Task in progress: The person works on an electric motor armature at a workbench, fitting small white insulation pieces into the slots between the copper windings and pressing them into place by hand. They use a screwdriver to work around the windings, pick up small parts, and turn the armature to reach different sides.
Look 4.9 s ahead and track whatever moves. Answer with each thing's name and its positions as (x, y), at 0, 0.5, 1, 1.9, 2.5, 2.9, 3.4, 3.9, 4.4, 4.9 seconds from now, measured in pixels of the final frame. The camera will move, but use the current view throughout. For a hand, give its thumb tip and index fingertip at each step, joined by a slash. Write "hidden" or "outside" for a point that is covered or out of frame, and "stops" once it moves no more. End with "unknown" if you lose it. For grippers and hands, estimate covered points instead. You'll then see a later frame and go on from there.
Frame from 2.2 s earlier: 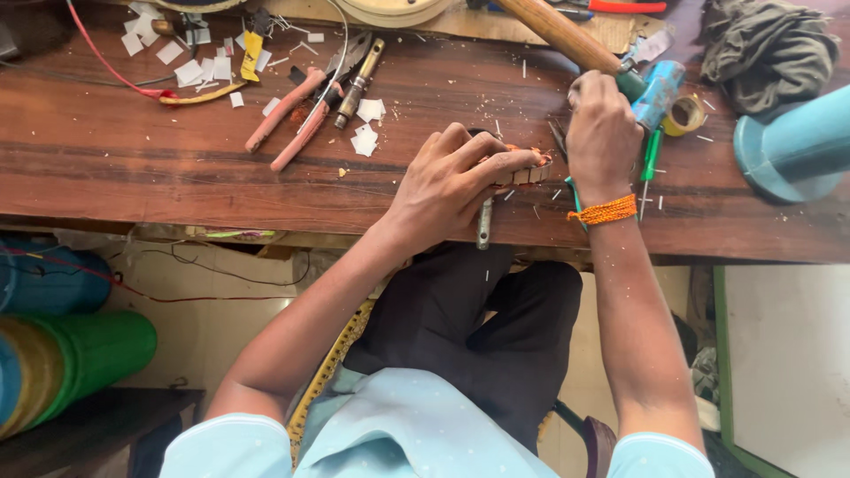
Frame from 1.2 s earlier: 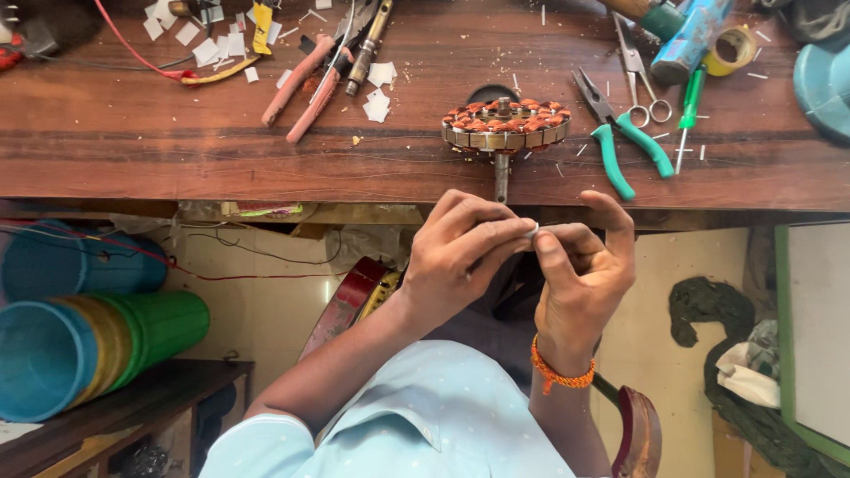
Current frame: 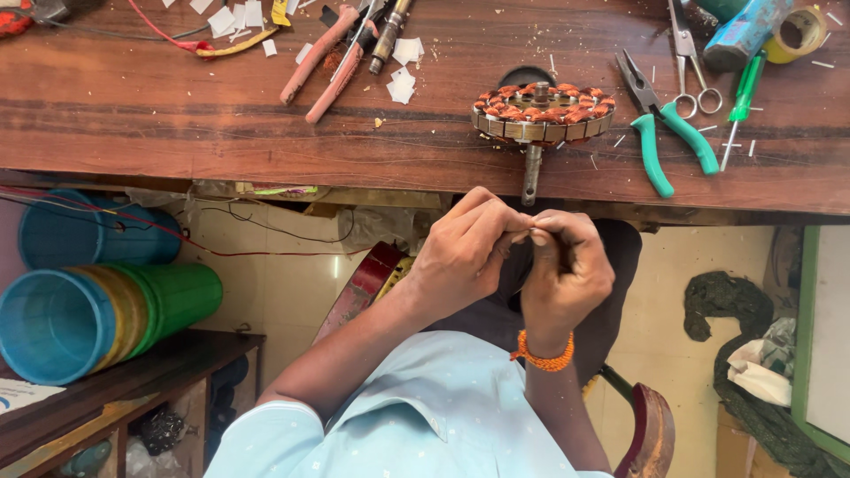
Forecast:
steel scissors: (687, 56) (687, 56) (687, 56) (687, 56) (687, 56) (715, 115) (755, 287) (529, 291) (558, 290) (531, 281)
white insulation piece: (536, 229) (534, 224) (481, 211) (602, 59) stops
white insulation piece: hidden hidden hidden hidden (394, 187) (400, 219) (536, 242) (525, 238) (521, 225) (525, 235)
left hand: (511, 238)/(522, 225) (522, 233)/(523, 217) (473, 211)/(469, 203) (411, 135)/(403, 102) (382, 183)/(385, 182) (393, 215)/(397, 202) (524, 235)/(535, 231) (520, 231)/(524, 227) (517, 215)/(522, 213) (522, 233)/(525, 217)
right hand: (537, 219)/(545, 222) (533, 220)/(535, 227) (482, 208)/(488, 200) (735, 137)/(726, 115) (719, 102)/(729, 98) (738, 163)/(760, 129) (669, 285)/(683, 255) (516, 350)/(500, 310) (526, 343)/(522, 322) (499, 350)/(496, 304)

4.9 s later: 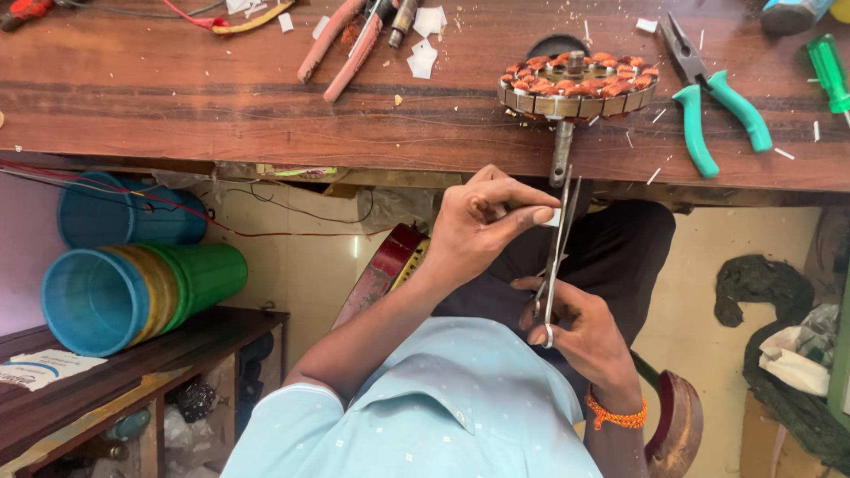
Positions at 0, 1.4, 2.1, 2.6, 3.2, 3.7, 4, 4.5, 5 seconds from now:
steel scissors: (556, 266) (811, 156) (770, 54) stops
white insulation piece: (551, 218) (519, 199) (546, 231) (563, 229) (555, 201) (551, 212) (548, 219) (544, 232) (544, 234)
left hand: (548, 216)/(551, 199) (506, 198)/(505, 196) (533, 231)/(535, 227) (554, 235)/(553, 232) (554, 211)/(559, 187) (532, 212)/(544, 197) (536, 242)/(539, 234) (525, 230)/(526, 218) (530, 230)/(533, 222)
right hand: (521, 336)/(518, 289) (766, 184)/(791, 121) (551, 234)/(555, 222) (562, 232)/(577, 232) (574, 205)/(574, 198) (555, 203)/(570, 200) (539, 237)/(554, 234) (551, 226)/(560, 217) (554, 214)/(558, 212)

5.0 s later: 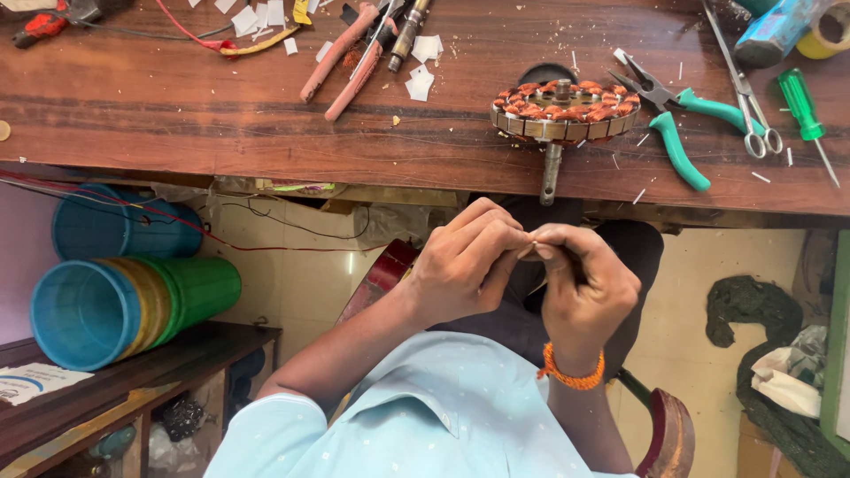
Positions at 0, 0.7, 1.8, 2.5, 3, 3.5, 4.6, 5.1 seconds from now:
copper-wound motor armature: (564, 110) (564, 110) (576, 95) (580, 78) (577, 73) (583, 74) (576, 84) (593, 94)
white insulation piece: (534, 252) (534, 255) (750, 227) (599, 116) (597, 115) (620, 66) (628, 73) (626, 94)
left hand: (521, 247)/(524, 239) (520, 271)/(531, 242) (584, 119)/(615, 10) (596, 92)/(625, 23) (594, 81)/(624, 35) (598, 78)/(620, 30) (602, 76)/(607, 53) (595, 99)/(620, 71)
right hand: (544, 233)/(548, 230) (547, 250)/(545, 249) (743, 234)/(738, 231) (601, 115)/(618, 115) (598, 106)/(617, 104) (632, 70)/(636, 59) (633, 79)/(646, 62) (642, 103)/(648, 89)

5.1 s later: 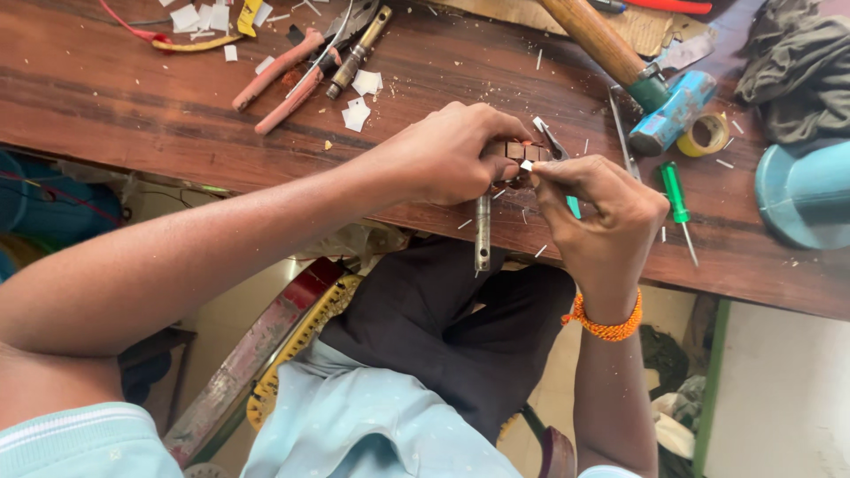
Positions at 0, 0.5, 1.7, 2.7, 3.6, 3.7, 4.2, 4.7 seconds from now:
copper-wound motor armature: (507, 157) (516, 157) (544, 161) (553, 156) (478, 187) (475, 195) (466, 209) (468, 207)
white insulation piece: (527, 165) (525, 162) (548, 159) hidden (496, 200) (492, 211) (479, 225) (483, 219)
left hand: (506, 162)/(531, 141) (518, 176)/(537, 142) (522, 182)/(528, 158) (529, 166)/(538, 135) (490, 208)/(484, 156) (489, 221)/(477, 171) (478, 229)/(473, 184) (487, 220)/(476, 178)
right hand: (540, 175)/(544, 164) (535, 175)/(538, 163) (564, 167)/(559, 162) (559, 152)/(546, 142) (495, 211)/(520, 169) (488, 222)/(514, 176) (469, 231)/(502, 191) (479, 216)/(506, 184)

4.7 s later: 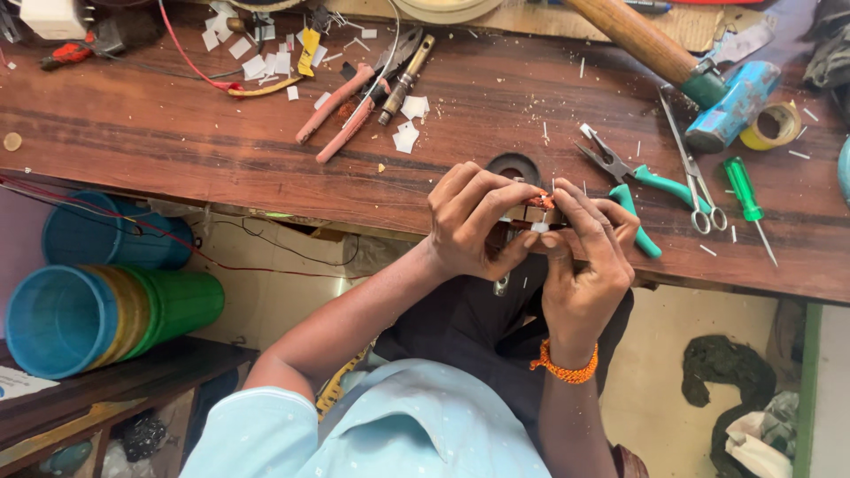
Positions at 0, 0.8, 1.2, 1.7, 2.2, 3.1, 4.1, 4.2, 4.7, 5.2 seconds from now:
copper-wound motor armature: (523, 216) (524, 215) (528, 206) (534, 209) (545, 213) (535, 217) (551, 154) (552, 149) (550, 179) (554, 191)
teal-handled needle-nose pliers: (632, 182) (632, 182) (632, 182) (632, 182) (632, 182) (632, 182) (632, 182) (632, 182) (632, 182) (636, 199)
left hand: (543, 228)/(530, 187) (543, 231)/(527, 189) (543, 217)/(530, 181) (544, 254)/(550, 201) (537, 244)/(545, 200) (531, 270)/(542, 221) (552, 170)/(581, 122) (551, 166)/(580, 116) (531, 210)/(559, 164) (526, 226)/(568, 188)
right hand: (535, 224)/(560, 191) (534, 224)/(557, 193) (542, 221)/(558, 188) (541, 247)/(568, 216) (550, 240)/(581, 206) (546, 251)/(570, 217) (565, 155)/(594, 132) (575, 162)/(595, 132) (707, 219)/(716, 201) (634, 221)/(674, 175)

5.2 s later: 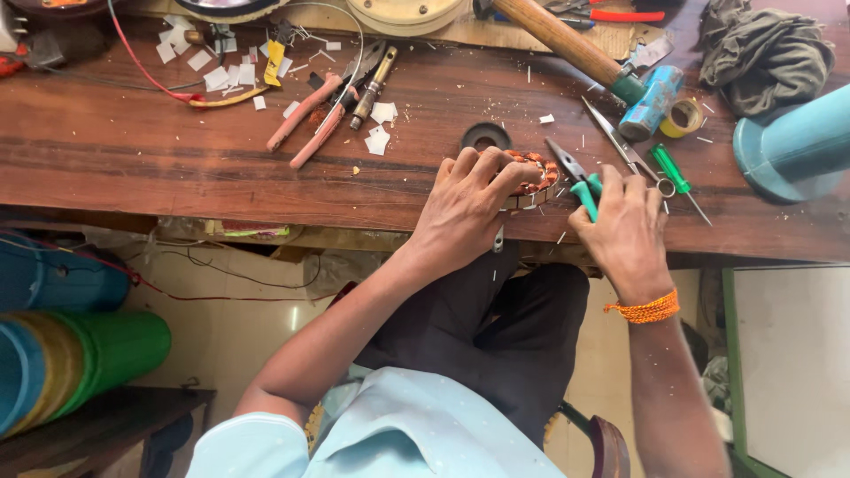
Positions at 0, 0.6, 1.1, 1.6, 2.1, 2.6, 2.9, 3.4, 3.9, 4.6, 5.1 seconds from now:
copper-wound motor armature: (521, 179) (519, 184) (520, 183) (522, 186) (495, 157) (488, 150) (487, 144) (506, 128) (502, 191) (495, 199) (496, 204)
teal-handled needle-nose pliers: (586, 186) (514, 278) (518, 275) (504, 284) (616, 199) stops
white insulation piece: hidden hidden (530, 210) (528, 223) (574, 144) (565, 136) (597, 153) (655, 183) (594, 210) (503, 229) (516, 243)
left hand: (497, 215)/(534, 174) (507, 216)/(536, 179) (502, 218)/(534, 179) (511, 219)/(542, 167) (460, 158)/(515, 159) (467, 178)/(437, 110) (515, 166)/(451, 119) (490, 146)/(452, 65) (480, 199)/(538, 115) (485, 217)/(491, 121) (498, 222)/(503, 147)
right hand: (584, 208)/(611, 165) (496, 306)/(509, 261) (493, 296)/(513, 256) (475, 305)/(488, 276) (592, 214)/(621, 183) (572, 131)/(578, 120) (572, 109)/(578, 106) (659, 185)/(662, 183) (594, 213)/(597, 216) (505, 226)/(516, 228) (513, 238)/(529, 237)

